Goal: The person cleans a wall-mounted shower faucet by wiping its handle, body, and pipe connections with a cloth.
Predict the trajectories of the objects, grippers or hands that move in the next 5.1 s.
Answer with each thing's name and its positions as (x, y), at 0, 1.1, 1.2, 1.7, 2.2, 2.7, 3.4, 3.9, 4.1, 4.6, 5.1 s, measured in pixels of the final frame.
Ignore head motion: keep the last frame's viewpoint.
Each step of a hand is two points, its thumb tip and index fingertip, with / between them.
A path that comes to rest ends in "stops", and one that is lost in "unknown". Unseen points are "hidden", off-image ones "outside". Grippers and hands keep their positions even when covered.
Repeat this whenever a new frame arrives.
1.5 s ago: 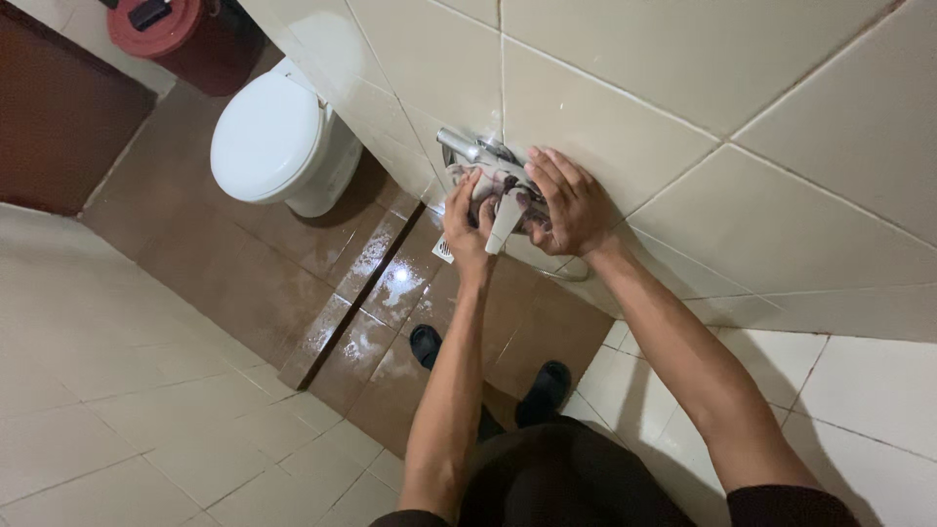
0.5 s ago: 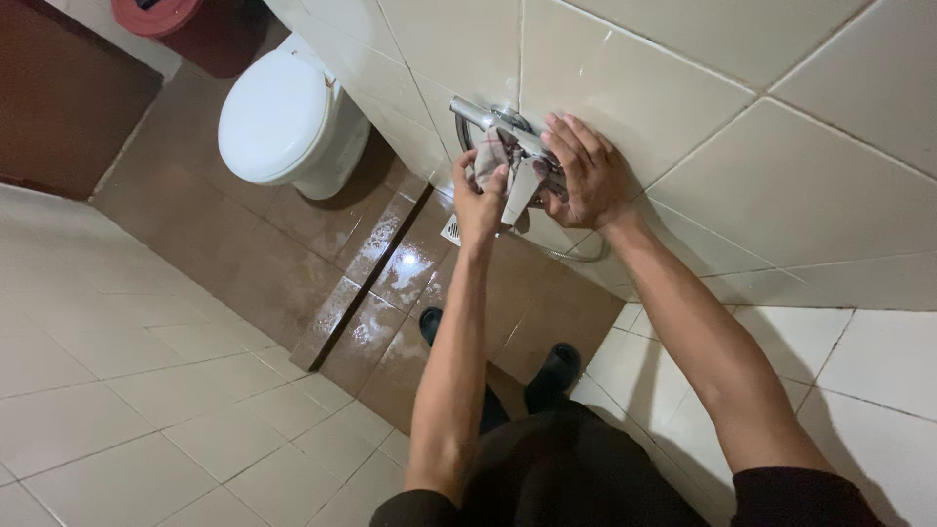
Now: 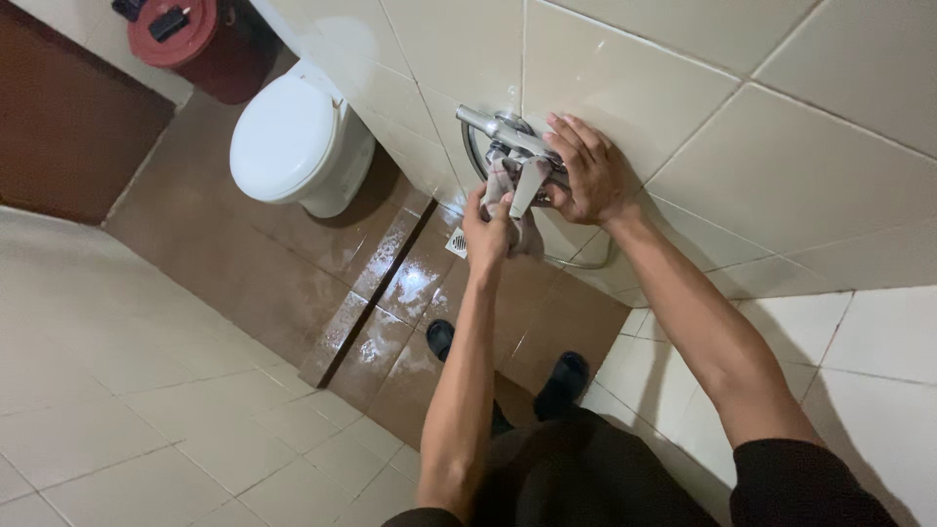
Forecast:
pinkish-gray checked cloth: (505, 198) (550, 234) (545, 232) (576, 243) (581, 177) (548, 170) (535, 180) (532, 172) (528, 180) (532, 171) (533, 172)
left hand: (508, 196)/(495, 183) (530, 243)/(527, 217) (524, 240)/(519, 215) (516, 228)/(498, 203) (498, 198)/(476, 163) (543, 152)/(530, 100) (513, 180)/(516, 153) (516, 168)/(511, 145) (510, 184)/(506, 160) (516, 170)/(510, 147) (515, 176)/(510, 156)
right hand: (547, 181)/(551, 136) (572, 205)/(584, 162) (574, 215)/(581, 177) (577, 219)/(576, 194) (594, 156)/(573, 138) (517, 171)/(524, 121) (534, 203)/(550, 154) (530, 178)/(540, 138) (528, 195)/(538, 152) (532, 179)/(540, 140) (535, 177)/(540, 142)

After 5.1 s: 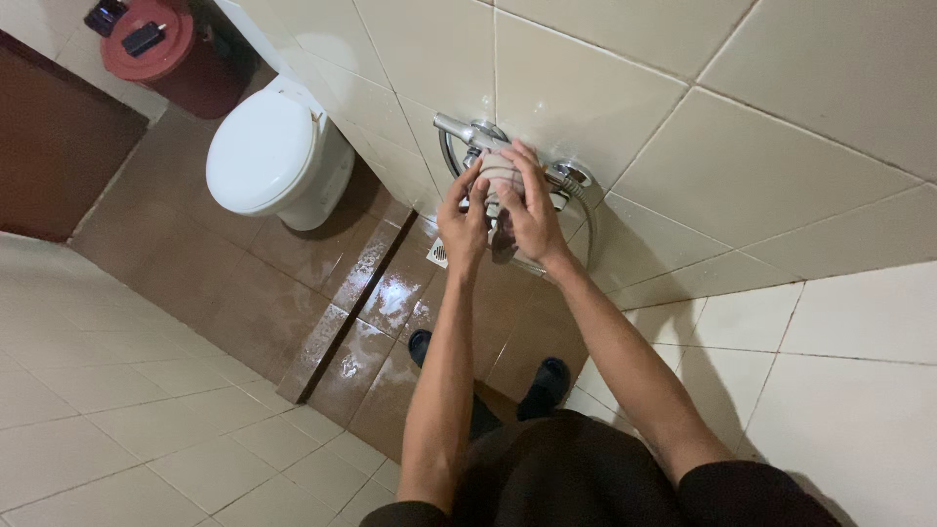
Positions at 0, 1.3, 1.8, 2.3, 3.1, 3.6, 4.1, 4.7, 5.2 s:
pinkish-gray checked cloth: (501, 180) (497, 192) (493, 200) (505, 205) (515, 192) (514, 184) stops
left hand: (484, 184)/(479, 166) (481, 196)/(480, 179) (494, 202)/(496, 167) (501, 215)/(496, 177) (503, 195)/(498, 168) (505, 195)/(500, 160) (499, 199)/(490, 172) (499, 206)/(489, 178) (501, 197)/(491, 171)
right hand: (501, 184)/(506, 151) (493, 202)/(508, 173) (498, 200)/(509, 172) (504, 219)/(514, 180) (512, 209)/(520, 168) (518, 190)/(524, 163) (509, 194)/(523, 164) (506, 206)/(518, 177) (511, 193)/(520, 168)

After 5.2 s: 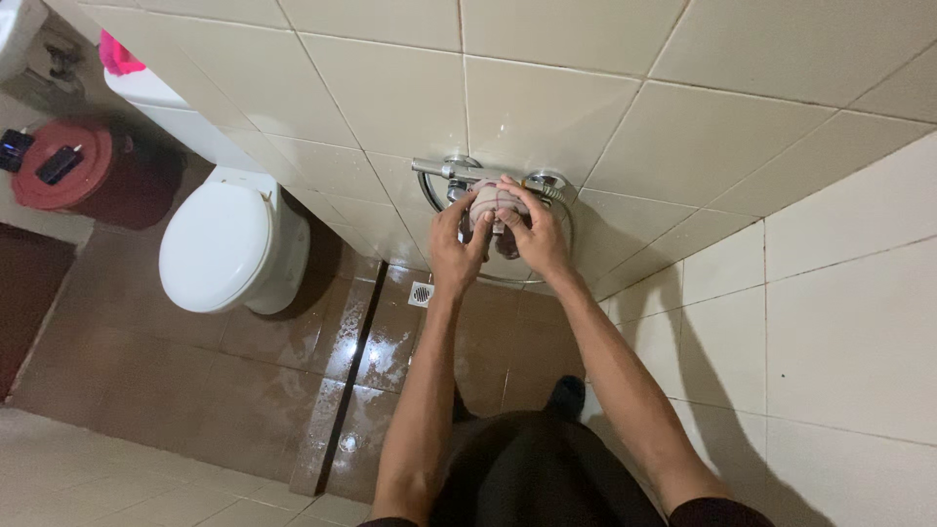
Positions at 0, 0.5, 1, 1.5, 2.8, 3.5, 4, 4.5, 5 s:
left hand: (488, 217)/(472, 195) (491, 208)/(477, 184) (490, 224)/(476, 201) (492, 208)/(477, 185) (486, 211)/(471, 192) (485, 211)/(469, 194) (472, 185)/(468, 189) (470, 188)/(464, 195) (471, 201)/(464, 196)
right hand: (498, 211)/(498, 186) (501, 203)/(502, 180) (500, 220)/(503, 195) (504, 202)/(506, 178) (500, 203)/(503, 183) (497, 203)/(497, 184) (483, 175)/(490, 169) (478, 178)/(480, 165) (480, 185)/(479, 164)

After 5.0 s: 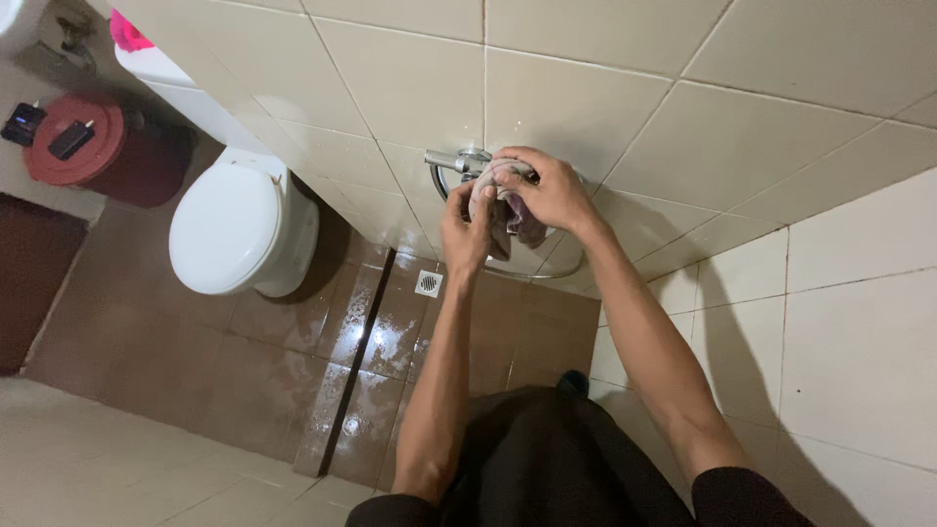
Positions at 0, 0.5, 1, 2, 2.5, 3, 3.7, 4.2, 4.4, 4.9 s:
pinkish-gray checked cloth: (505, 190) (512, 128) (507, 166) (499, 170) (503, 196) (513, 205) (510, 205) (516, 204) (520, 208) (512, 200)
left hand: (487, 192)/(480, 187) (495, 153)/(484, 121) (486, 185)/(490, 156) (488, 180)/(482, 154) (502, 210)/(489, 183) (516, 205)/(501, 175) (511, 211)/(501, 183) (517, 211)/(509, 182) (515, 211)/(506, 184) (508, 203)/(496, 181)
right hand: (497, 176)/(497, 154) (516, 152)/(528, 112) (538, 183)/(527, 164) (530, 171)/(517, 147) (532, 204)/(527, 180) (522, 197)/(526, 188) (521, 207)/(522, 190) (527, 207)/(529, 190) (527, 209)/(529, 190) (517, 199)/(512, 183)

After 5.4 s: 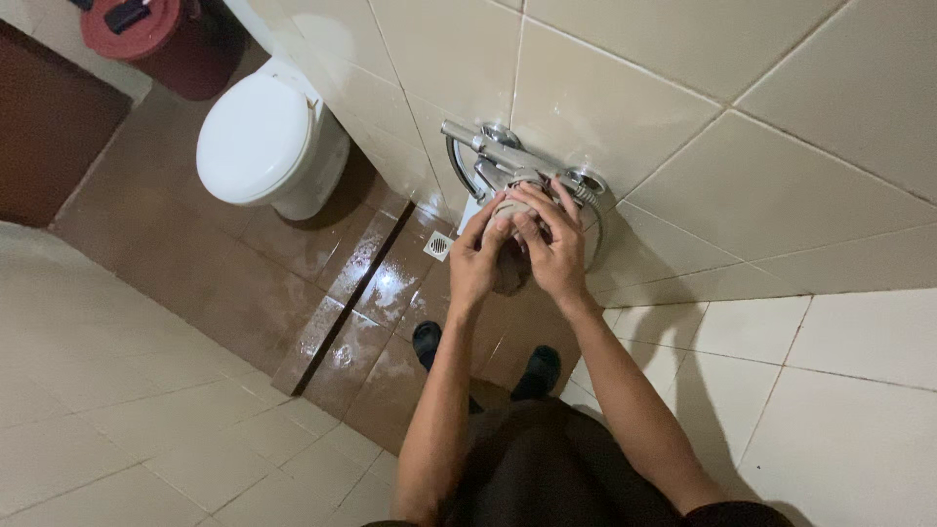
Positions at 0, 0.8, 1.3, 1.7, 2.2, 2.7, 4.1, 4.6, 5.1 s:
pinkish-gray checked cloth: (514, 220) (457, 251) (430, 229) (445, 192) (495, 184) (494, 199) (477, 181) (481, 234) (481, 180)
left hand: (503, 223)/(501, 197) (451, 247)/(466, 230) (433, 233)/(438, 203) (454, 209)/(441, 167) (489, 210)/(494, 171) (497, 220)/(498, 184) (478, 192)/(478, 167) (467, 199)/(478, 197) (487, 186)/(471, 165)
right hand: (514, 216)/(514, 194) (446, 260)/(468, 231) (424, 261)/(441, 230) (525, 246)/(533, 226) (514, 231)/(549, 164) (496, 216)/(532, 162) (500, 214)/(533, 162) (495, 216)/(532, 163) (508, 208)/(533, 161)

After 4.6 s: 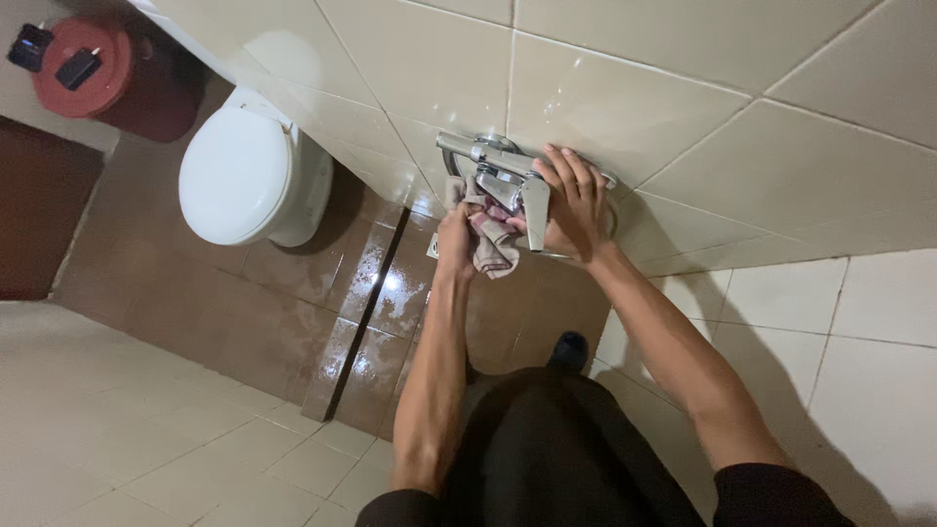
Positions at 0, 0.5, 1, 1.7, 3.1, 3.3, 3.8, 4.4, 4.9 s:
pinkish-gray checked cloth: (490, 239) (484, 185) (507, 180) (490, 167) (477, 187) (487, 189) (539, 174) (520, 182) (501, 173)
left hand: (471, 205)/(481, 201) (491, 191)/(472, 171) (493, 184)/(494, 168) (494, 172)/(476, 171) (488, 186)/(476, 184) (495, 196)/(476, 176) (535, 169)/(551, 156) (501, 180)/(531, 163) (475, 182)/(493, 153)
right hand: (506, 222)/(538, 164) (519, 213)/(539, 161) (516, 214)/(538, 160) (516, 214)/(539, 160) (519, 216)/(540, 165) (519, 218)/(546, 161) (574, 202)/(592, 157) (534, 199)/(549, 160) (534, 197)/(548, 159)

